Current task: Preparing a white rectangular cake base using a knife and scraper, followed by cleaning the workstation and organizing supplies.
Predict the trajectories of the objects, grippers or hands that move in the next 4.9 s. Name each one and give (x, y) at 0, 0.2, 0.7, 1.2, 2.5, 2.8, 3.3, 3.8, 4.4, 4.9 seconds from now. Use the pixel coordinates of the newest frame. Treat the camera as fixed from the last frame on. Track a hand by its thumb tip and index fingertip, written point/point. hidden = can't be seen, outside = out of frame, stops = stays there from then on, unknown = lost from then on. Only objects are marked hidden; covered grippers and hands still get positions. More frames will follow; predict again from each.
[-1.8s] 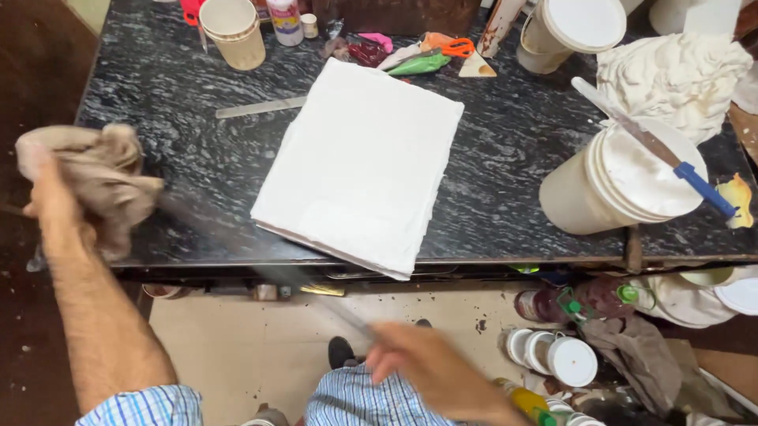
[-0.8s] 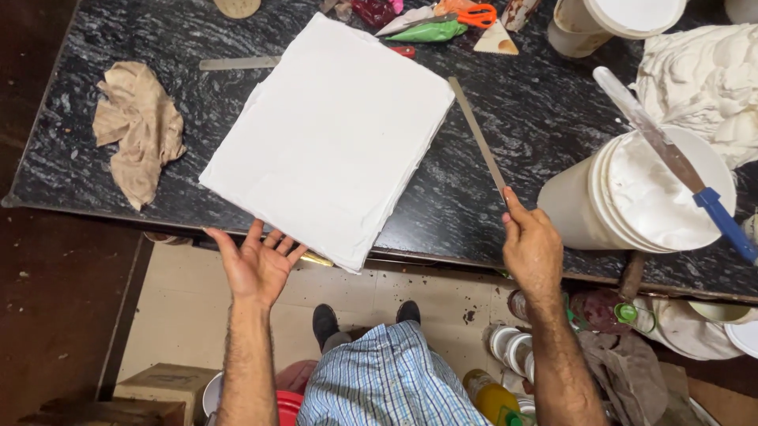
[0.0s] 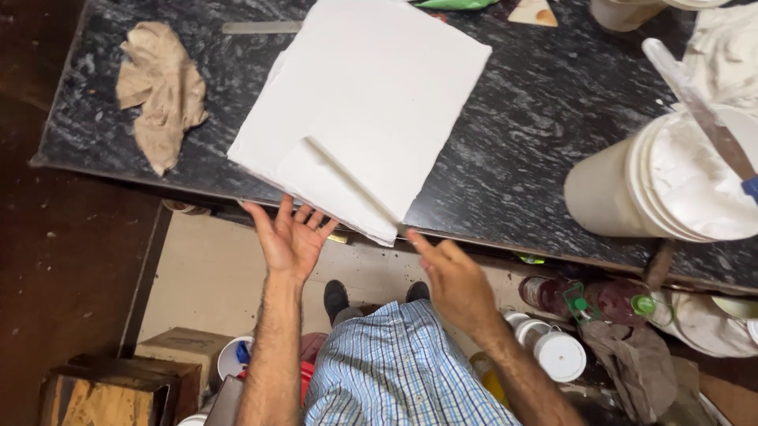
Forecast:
white rectangular frosted cake: (360, 106) (359, 107) (375, 107) (389, 112) (378, 94) (372, 98) (370, 93) (362, 88) (362, 94) (348, 97)
long black-handled knife: (364, 194) (454, 141) (672, 259) (557, 203) (527, 141) (527, 151) (481, 147) (337, 166) (500, 155) (469, 158)
left hand: (239, 208)/(293, 189) (263, 225)/(320, 201) (253, 220)/(313, 213) (293, 211)/(358, 205) (255, 206)/(324, 183) (224, 200)/(300, 190) (258, 208)/(324, 198) (281, 213)/(335, 201) (228, 214)/(304, 191) (275, 209)/(339, 205)
right hand: (424, 264)/(413, 233) (485, 246)/(485, 209) (628, 353)/(658, 316) (557, 297)/(570, 265) (534, 239)/(544, 206) (537, 234)/(544, 205) (500, 226)/(503, 198) (392, 238)/(387, 208) (518, 240)/(524, 208) (495, 236)/(495, 206)

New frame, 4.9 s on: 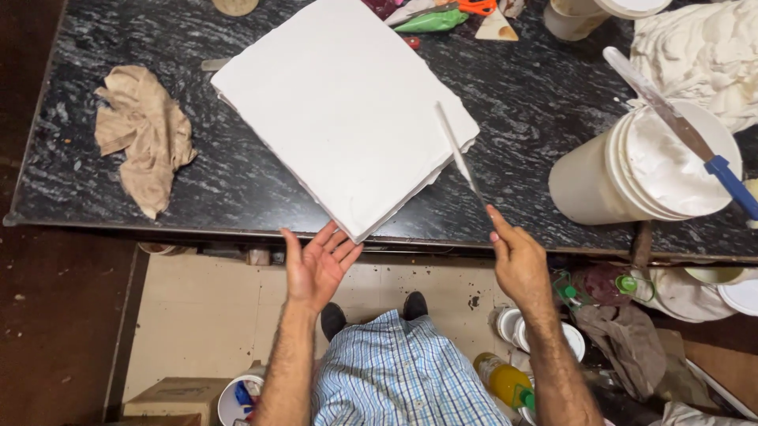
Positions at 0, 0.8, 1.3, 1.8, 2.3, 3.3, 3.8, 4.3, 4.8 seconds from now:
white rectangular frosted cake: (343, 116) (325, 105) (324, 109) (326, 122) (357, 139) (351, 143) (354, 141) (344, 141) (344, 137)
long black-handled knife: (462, 162) (462, 142) (679, 191) (639, 283) (608, 146) (426, 96) (330, 150) (376, 134) (455, 105)
left hand: (279, 232)/(339, 221) (293, 233)/(353, 223) (327, 230)/(380, 224) (251, 220)/(307, 206) (226, 246)/(293, 217) (246, 244)/(284, 219) (249, 247)/(286, 221) (240, 244)/(281, 217) (242, 241)/(281, 215)
right hand: (495, 233)/(492, 205) (487, 231)/(483, 198) (642, 266)/(666, 241) (615, 366)/(637, 342) (565, 257)/(556, 241) (471, 164)/(466, 144) (399, 208)/(388, 189) (436, 202)/(425, 175) (495, 183)/(492, 159)

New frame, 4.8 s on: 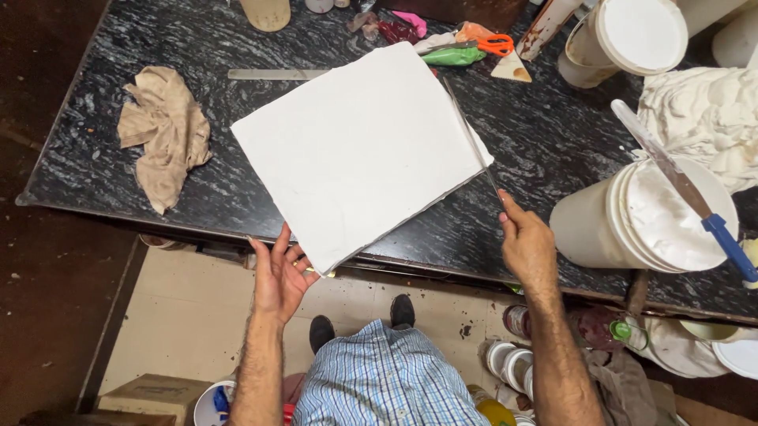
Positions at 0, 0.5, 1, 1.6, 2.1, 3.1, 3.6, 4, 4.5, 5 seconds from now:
white rectangular frosted cake: (361, 154) (367, 152) (364, 151) (362, 149) (365, 142) (378, 142) (376, 139) (375, 139) (375, 141) (376, 135)
long black-handled knife: (471, 136) (382, 170) (345, 200) (486, 159) (383, 203) (496, 186) (431, 201) (489, 177) (423, 195) (448, 182)
left hand: (251, 243)/(291, 222) (256, 243)/(293, 224) (255, 246)/(297, 225) (256, 242)/(296, 223) (268, 241)/(301, 221) (267, 246)/(329, 240) (297, 247)/(351, 241) (296, 244)/(348, 239) (304, 244)/(355, 239) (344, 242)/(379, 239)
right hand: (503, 214)/(502, 191) (435, 242)/(426, 217) (411, 270)/(397, 239) (511, 229)/(511, 205) (433, 273)/(426, 245) (515, 262)/(519, 236) (467, 277)/(467, 247) (511, 250)/(511, 225) (463, 268)/(458, 239) (476, 261)/(472, 229)

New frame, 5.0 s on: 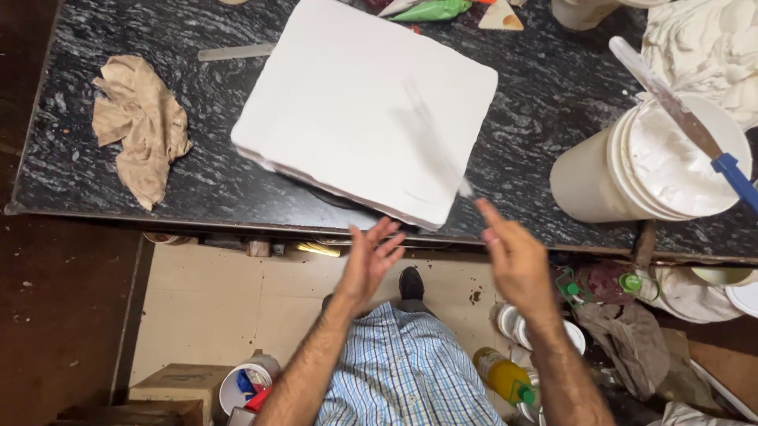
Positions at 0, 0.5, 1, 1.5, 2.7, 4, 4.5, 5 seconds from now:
white rectangular frosted cake: (367, 109) (371, 117) (370, 110) (364, 110) (366, 111) (341, 106) (362, 144) (351, 180)
long black-handled knife: (448, 154) (508, 112) (461, 105) (478, 113) (332, 205) (633, 283) (538, 188) (337, 220)
left hand: (345, 227)/(382, 219) (221, 231)/(287, 205) (256, 232)/(316, 213) (259, 234)/(318, 215) (269, 237)/(325, 217) (299, 237)/(345, 230) (246, 234)/(290, 204) (220, 236)/(269, 202)
right hand: (484, 235)/(477, 202) (535, 188)/(534, 162) (497, 173)/(493, 148) (503, 185)/(501, 157) (398, 267)/(383, 235) (590, 375)/(620, 345) (564, 316)/(560, 267) (431, 277)/(404, 255)

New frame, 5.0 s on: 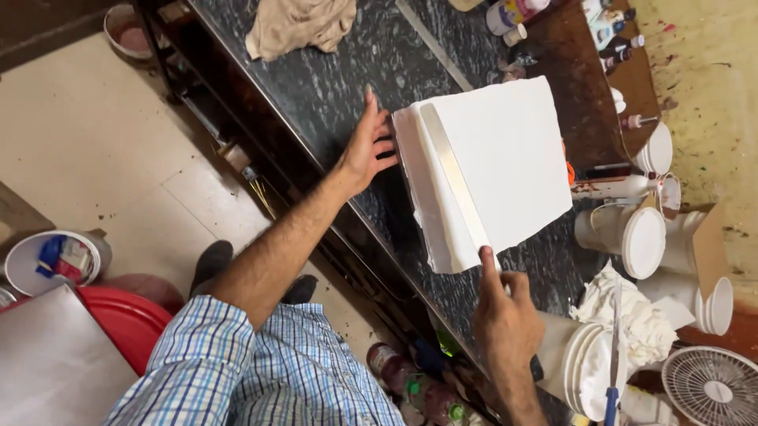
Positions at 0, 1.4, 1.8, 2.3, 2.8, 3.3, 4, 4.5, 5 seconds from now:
white rectangular frosted cake: (483, 169) (515, 125) (510, 160) (488, 180) (490, 177) (479, 154) (506, 148) (493, 184) (484, 173)
long black-handled knife: (457, 183) (608, 376) (567, 373) (468, 181) (456, 228) (525, 286) (555, 388) (537, 242) (450, 196)
left hand: (363, 98)/(382, 113) (431, 136)/(439, 171) (373, 119)/(403, 144) (366, 82)/(395, 109) (368, 69)/(397, 96) (383, 58)/(397, 78) (408, 142)/(423, 173) (362, 110)/(391, 135) (341, 94)/(383, 121)
right hand: (485, 282)/(486, 252) (542, 412)/(575, 404) outside/(533, 419) (502, 271)/(501, 241) (515, 311)/(499, 274) (517, 370)/(531, 339) outside/(539, 425) (527, 342)/(542, 308) (505, 278)/(494, 250)

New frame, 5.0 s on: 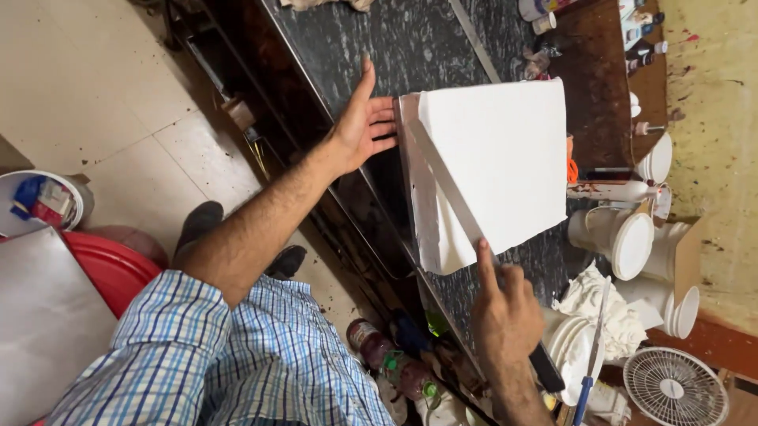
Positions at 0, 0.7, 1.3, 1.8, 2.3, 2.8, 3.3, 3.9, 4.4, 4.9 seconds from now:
white rectangular frosted cake: (486, 172) (479, 137) (510, 136) (497, 160) (484, 172) (488, 156) (503, 128) (491, 139) stops
long black-handled knife: (451, 187) (619, 344) (544, 404) (569, 306) (475, 143) (448, 247) (636, 384) (557, 415) (614, 417) outside
left hand: (359, 65)/(395, 103) (400, 151)/(407, 183) (443, 125)/(424, 138) (407, 67)/(416, 97) (399, 61)/(409, 88) (406, 49)/(412, 72) (410, 133)/(410, 158) (404, 179)/(395, 205) (399, 194)/(389, 219) (398, 206)/(390, 231)
right hand: (492, 275)/(487, 245) (559, 379)/(584, 373) outside (522, 382)/(532, 355) (507, 233)/(502, 200) (477, 340)/(484, 293) (577, 410)/(604, 405) outside outside outside

